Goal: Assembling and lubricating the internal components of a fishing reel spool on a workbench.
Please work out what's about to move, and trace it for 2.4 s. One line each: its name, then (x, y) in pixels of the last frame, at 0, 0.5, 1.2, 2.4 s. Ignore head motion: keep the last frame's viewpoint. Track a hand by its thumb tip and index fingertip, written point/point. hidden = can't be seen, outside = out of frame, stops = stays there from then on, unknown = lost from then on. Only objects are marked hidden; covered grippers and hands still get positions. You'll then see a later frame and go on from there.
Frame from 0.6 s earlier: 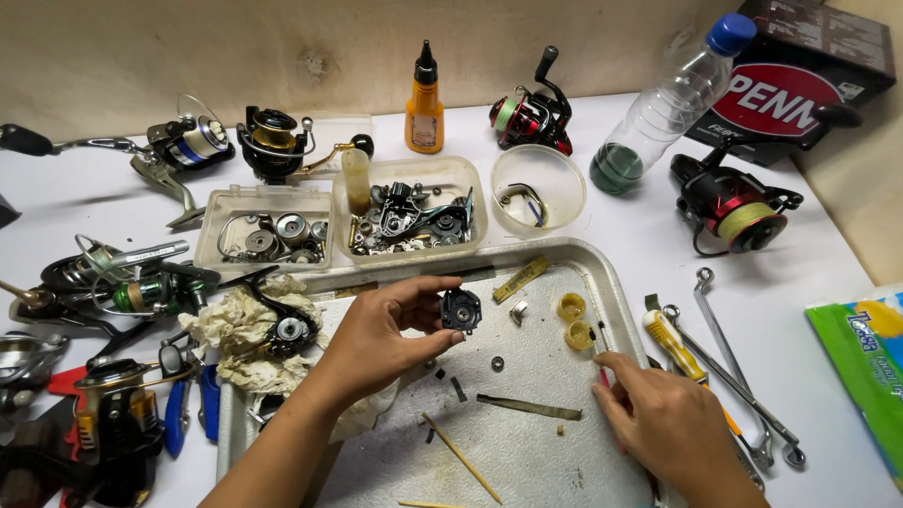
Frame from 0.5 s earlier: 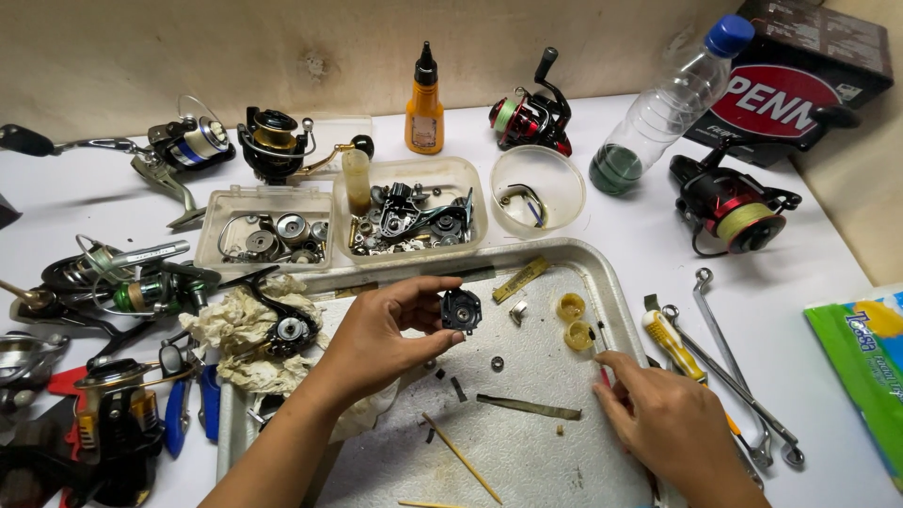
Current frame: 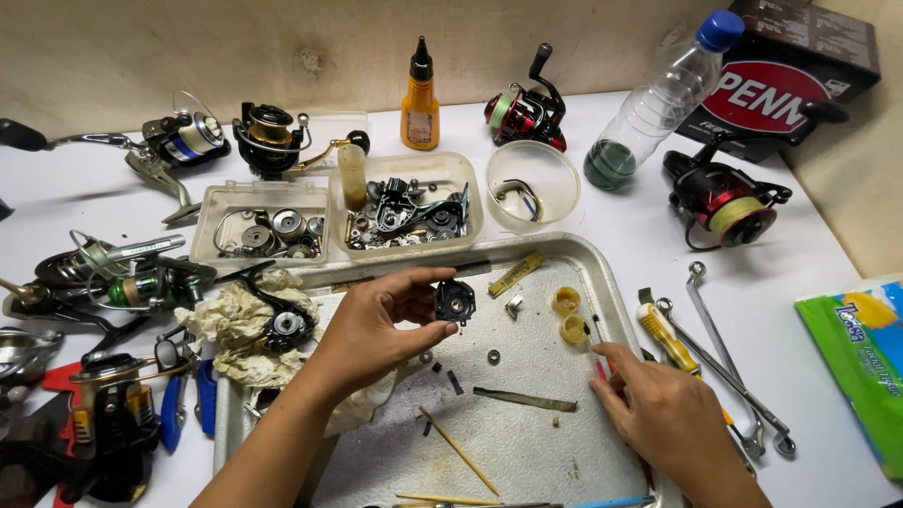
small yellow grease cup: (566, 301) (566, 301) (566, 301) (572, 277)
pink-handled small brush: (602, 377) (599, 378) (608, 400) (608, 400)
left hand: (455, 332)/(456, 275) (450, 328)/(453, 269) (447, 326)/(450, 264) (441, 325)/(442, 260)
right hand: (598, 380)/(598, 353) (594, 388)/(598, 348) (564, 346)/(584, 274) (568, 280)/(578, 211)

